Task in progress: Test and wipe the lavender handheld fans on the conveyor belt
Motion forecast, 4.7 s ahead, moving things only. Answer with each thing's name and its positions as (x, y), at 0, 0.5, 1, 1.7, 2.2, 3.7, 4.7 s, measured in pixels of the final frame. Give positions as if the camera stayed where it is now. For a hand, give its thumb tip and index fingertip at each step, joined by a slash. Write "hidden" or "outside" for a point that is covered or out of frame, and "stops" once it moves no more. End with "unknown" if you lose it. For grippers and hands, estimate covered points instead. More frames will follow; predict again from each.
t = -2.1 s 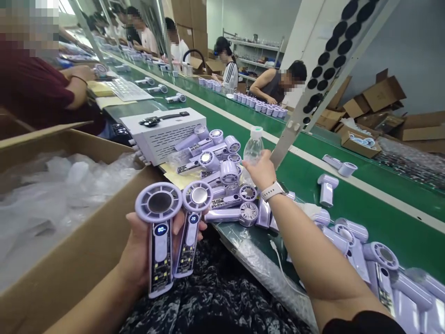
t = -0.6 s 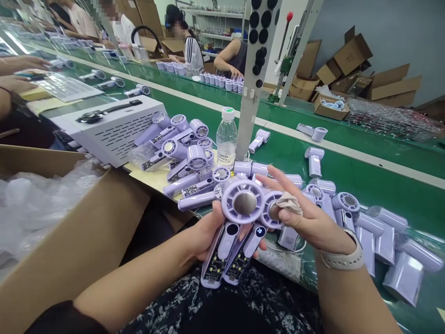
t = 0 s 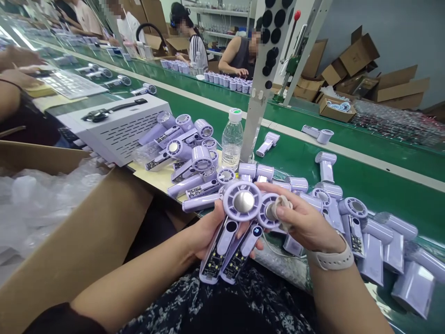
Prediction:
beige wiping cloth: (282, 206) (279, 177) (280, 179) (282, 183) stops
lavender handheld fan: (229, 225) (224, 212) (243, 207) (269, 201) (260, 201) (266, 210) (276, 216)
lavender handheld fan: (256, 232) (249, 217) (299, 197) (309, 218) (304, 217) (304, 228) (320, 231)
left hand: (216, 197)/(240, 238) (210, 187)/(234, 223) unknown
right hand: (271, 206)/(257, 184) (267, 170)/(261, 169) (282, 232)/(278, 206) (302, 234)/(294, 221) (297, 231)/(288, 221) (320, 224)/(295, 222) (333, 225)/(318, 215)

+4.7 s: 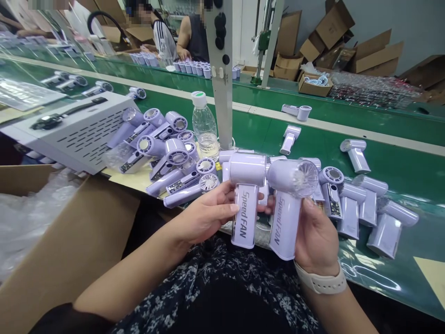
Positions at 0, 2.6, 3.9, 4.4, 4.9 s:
lavender handheld fan: (289, 138) (312, 140) (208, 166) (238, 170) (219, 169)
lavender handheld fan: (355, 154) (331, 139) (225, 154) (265, 160) (243, 159)
white charging cable: hidden (259, 229) (294, 225) (261, 218) (255, 213)
right hand: (300, 193)/(288, 187) (304, 149)/(311, 150) (244, 219)/(239, 221) (254, 213)/(252, 229) (254, 206)/(253, 223)

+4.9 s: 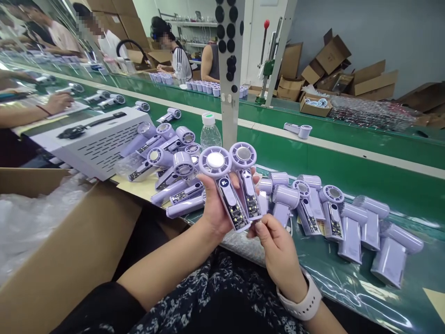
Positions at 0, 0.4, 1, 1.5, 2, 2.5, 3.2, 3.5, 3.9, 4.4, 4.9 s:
beige wiping cloth: (257, 179) (257, 179) (257, 179) (257, 179) (241, 179) (250, 176) (253, 178) stops
lavender handheld fan: (223, 184) (221, 185) (216, 189) (215, 192) (192, 190) (204, 207) (199, 203) (209, 179) (230, 189) (232, 196) (232, 192)
lavender handheld fan: (246, 177) (242, 176) (241, 179) (234, 178) (216, 182) (227, 208) (229, 172) (268, 195) (277, 202) (275, 208) (274, 206)
white charging cable: (256, 228) (252, 226) (249, 229) (245, 222) (237, 230) stops
left hand: (200, 167)/(235, 188) (199, 175)/(235, 191) (193, 184)/(235, 197) (188, 189)/(230, 197) (161, 175)/(208, 196) (178, 187)/(217, 220) (189, 214)/(206, 199) (209, 191)/(220, 183) (239, 214)/(238, 200) (240, 220)/(246, 197) (240, 207)/(238, 200)
right hand: (255, 221)/(253, 238) (254, 219)/(255, 239) (249, 218)/(249, 239) (244, 215)/(244, 234) (249, 179)/(244, 180) (240, 183)/(242, 158) (227, 195)/(230, 175) (254, 211)/(255, 198) (265, 219)/(261, 205) (265, 224)/(261, 208) (267, 216)/(261, 211)

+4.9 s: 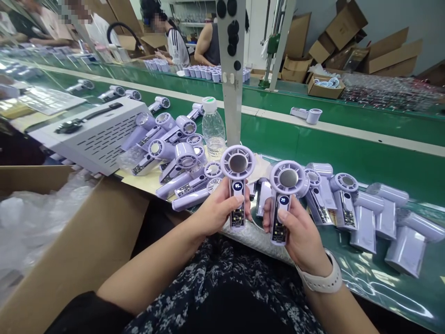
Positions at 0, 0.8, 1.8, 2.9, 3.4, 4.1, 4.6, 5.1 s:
lavender handheld fan: (238, 184) (234, 183) (246, 201) (258, 201) (217, 261) (285, 206) outside outside
lavender handheld fan: (284, 198) (285, 199) (285, 205) (293, 209) (299, 222) (311, 246) outside hidden
lavender handheld fan: (289, 192) (289, 192) (289, 192) (289, 192) (289, 192) (290, 190) (290, 190) (260, 199)
lavender handheld fan: (412, 241) (412, 241) (412, 241) (412, 241) (412, 241) (412, 241) (412, 241) (340, 214)
left hand: (248, 200)/(245, 192) (247, 203)/(246, 184) (248, 197)/(261, 199) (260, 215)/(261, 183) (233, 235)/(228, 199) (322, 227)/(305, 167) (287, 208)/(278, 197) (269, 194)/(276, 198)
right hand: (277, 208)/(270, 203) (279, 209)/(272, 203) (296, 198)/(281, 203) (298, 206)/(293, 188) unknown

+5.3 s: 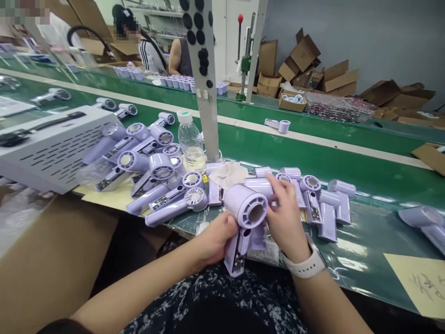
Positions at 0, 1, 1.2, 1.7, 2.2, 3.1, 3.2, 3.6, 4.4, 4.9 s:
lavender handheld fan: (243, 223) (212, 185) (220, 188) (215, 191) (220, 200) (222, 193) (225, 199) (238, 204) (233, 203) (234, 203)
lavender handheld fan: (261, 199) (234, 177) (235, 176) (234, 178) (237, 183) (266, 198) (274, 200) (280, 207) (277, 208) (274, 212)
white charging cable: (266, 232) (239, 232) (240, 230) (247, 225) (249, 228) hidden hidden hidden hidden hidden
left hand: (232, 214)/(257, 215) (191, 174)/(225, 190) (197, 184)/(229, 191) (189, 183)/(225, 197) (196, 198)/(230, 204) (225, 191)/(237, 192) (228, 196)/(240, 198) (250, 225)/(246, 208) (243, 222)/(243, 204) (245, 216)/(241, 206)
right hand: (261, 197)/(267, 179) (235, 226)/(234, 239) (240, 222)/(238, 238) (247, 217)/(246, 239) (251, 218)/(246, 238) (248, 223)/(258, 199) (254, 219)/(258, 206) (278, 219)/(266, 215) (272, 220)/(264, 215) (273, 217)/(263, 219)

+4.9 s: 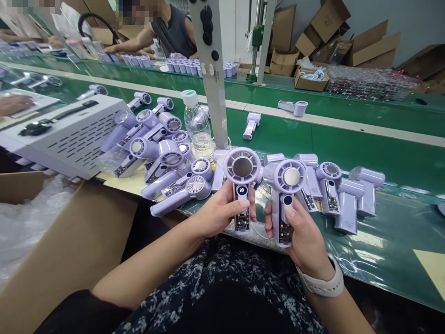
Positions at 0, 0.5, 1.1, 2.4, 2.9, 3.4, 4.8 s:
lavender handheld fan: (242, 188) (242, 186) (254, 194) (251, 226) (254, 215) (257, 202) (263, 236)
lavender handheld fan: (287, 198) (288, 196) (291, 208) (314, 250) (322, 228) (328, 210) hidden
left hand: (254, 201)/(250, 191) (253, 199)/(250, 188) (250, 196)/(249, 187) (258, 225)/(260, 202) unknown
right hand: (284, 204)/(273, 206) (285, 203)/(274, 202) (304, 195)/(279, 193) (281, 246)/(289, 198) unknown

